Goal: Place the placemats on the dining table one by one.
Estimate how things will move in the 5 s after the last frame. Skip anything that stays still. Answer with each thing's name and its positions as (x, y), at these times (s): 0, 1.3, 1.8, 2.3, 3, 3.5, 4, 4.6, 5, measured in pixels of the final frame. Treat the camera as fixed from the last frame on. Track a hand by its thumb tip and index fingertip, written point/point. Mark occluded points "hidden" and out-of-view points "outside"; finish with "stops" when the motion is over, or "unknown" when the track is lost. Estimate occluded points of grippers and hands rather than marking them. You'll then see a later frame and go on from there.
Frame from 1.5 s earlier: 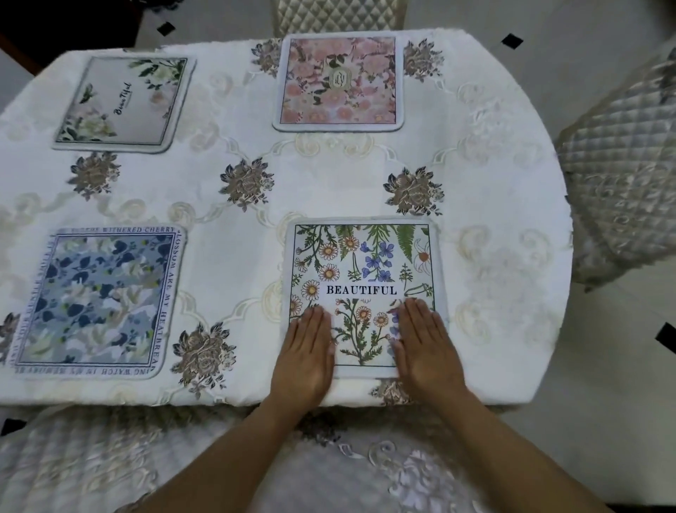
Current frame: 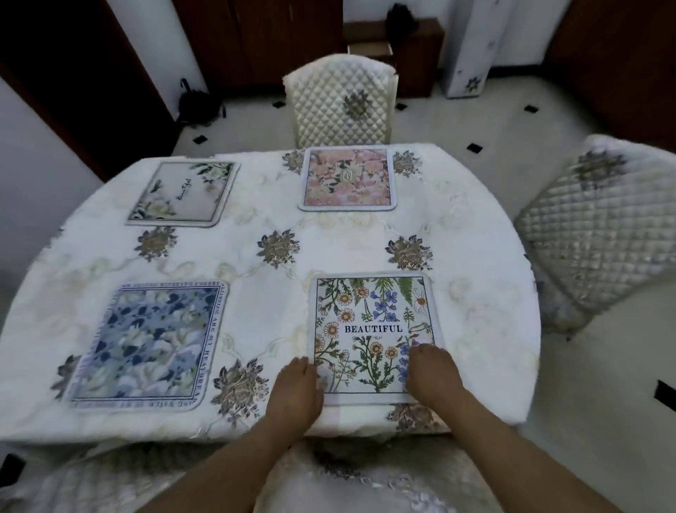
left hand: (318, 390)/(312, 376) outside outside outside outside/(9, 149) (95, 108)/(103, 107) (147, 128)/(159, 130) (188, 188)/(188, 204) (166, 208)/(169, 221)
right hand: (409, 367)/(413, 353) (75, 334)/(84, 334) outside/(9, 325) outside (41, 171)/(48, 172) (116, 139)/(127, 142) (129, 160)/(134, 168) (143, 164)/(144, 172) (145, 154)/(142, 161)

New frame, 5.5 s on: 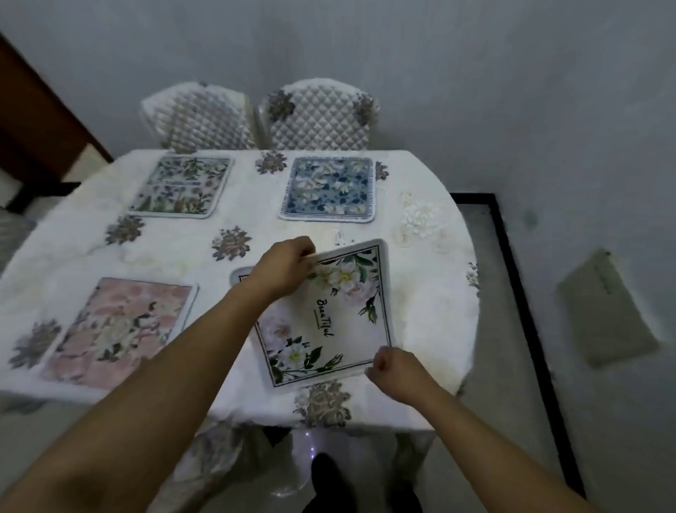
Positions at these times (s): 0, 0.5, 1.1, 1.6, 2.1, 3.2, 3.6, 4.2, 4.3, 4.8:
white placemat with corner flowers and script lettering: (320, 315) (121, 400) outside outside outside outside outside outside outside (59, 230)
left hand: (308, 261)/(309, 262) outside unknown
right hand: (366, 369)/(379, 376) (227, 367)/(234, 369) outside outside outside outside outside outside outside (27, 258)/(10, 262)

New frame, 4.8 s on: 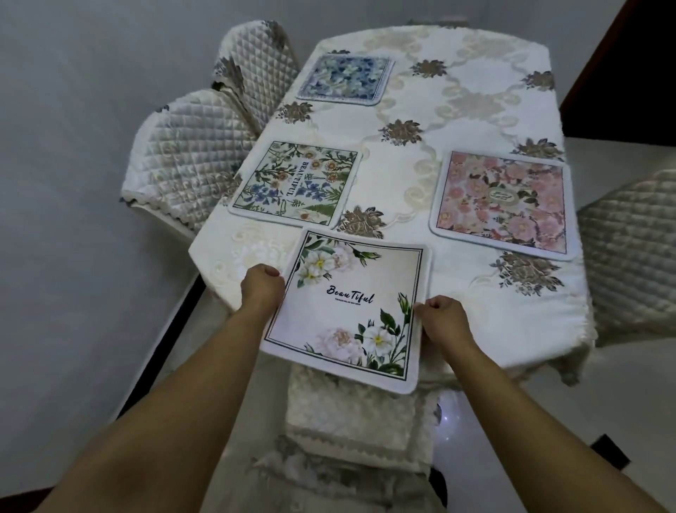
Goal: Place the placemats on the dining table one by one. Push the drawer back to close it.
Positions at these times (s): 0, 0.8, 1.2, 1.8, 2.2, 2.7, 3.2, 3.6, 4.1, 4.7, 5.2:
white placemat with corner flowers and script lettering: (350, 303) (360, 297) (360, 292) stops
left hand: (276, 281)/(277, 275) (295, 267)/(294, 268) (294, 262)/(292, 264) (319, 287)/(308, 269) (315, 306)/(306, 284) (314, 315)/(307, 289) (352, 242)/(342, 222) (341, 241)/(331, 219) (319, 316)/(302, 296) (420, 377)/(411, 353) outside
right hand: (415, 305)/(426, 316) (431, 301)/(430, 309) (429, 297)/(429, 309) (418, 308)/(427, 307) (400, 315)/(411, 317) (366, 337)/(380, 310) (354, 251)/(363, 231) (407, 258)/(423, 236) (392, 356)/(408, 332) (564, 465)/(575, 451) unknown

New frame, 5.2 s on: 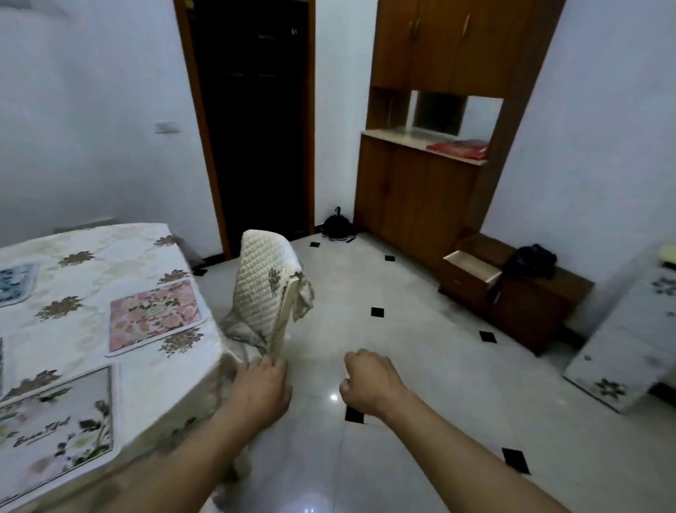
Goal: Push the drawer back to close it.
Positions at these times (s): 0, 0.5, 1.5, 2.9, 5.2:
left hand: (288, 380)/(281, 368) (429, 339)/(419, 333) (458, 235)/(452, 234) (471, 222)/(469, 223) (472, 254)/(470, 255)
right hand: (345, 378)/(352, 370) (483, 352)/(485, 352) (485, 243)/(486, 246) (484, 229)/(483, 232) (486, 266)/(484, 269)

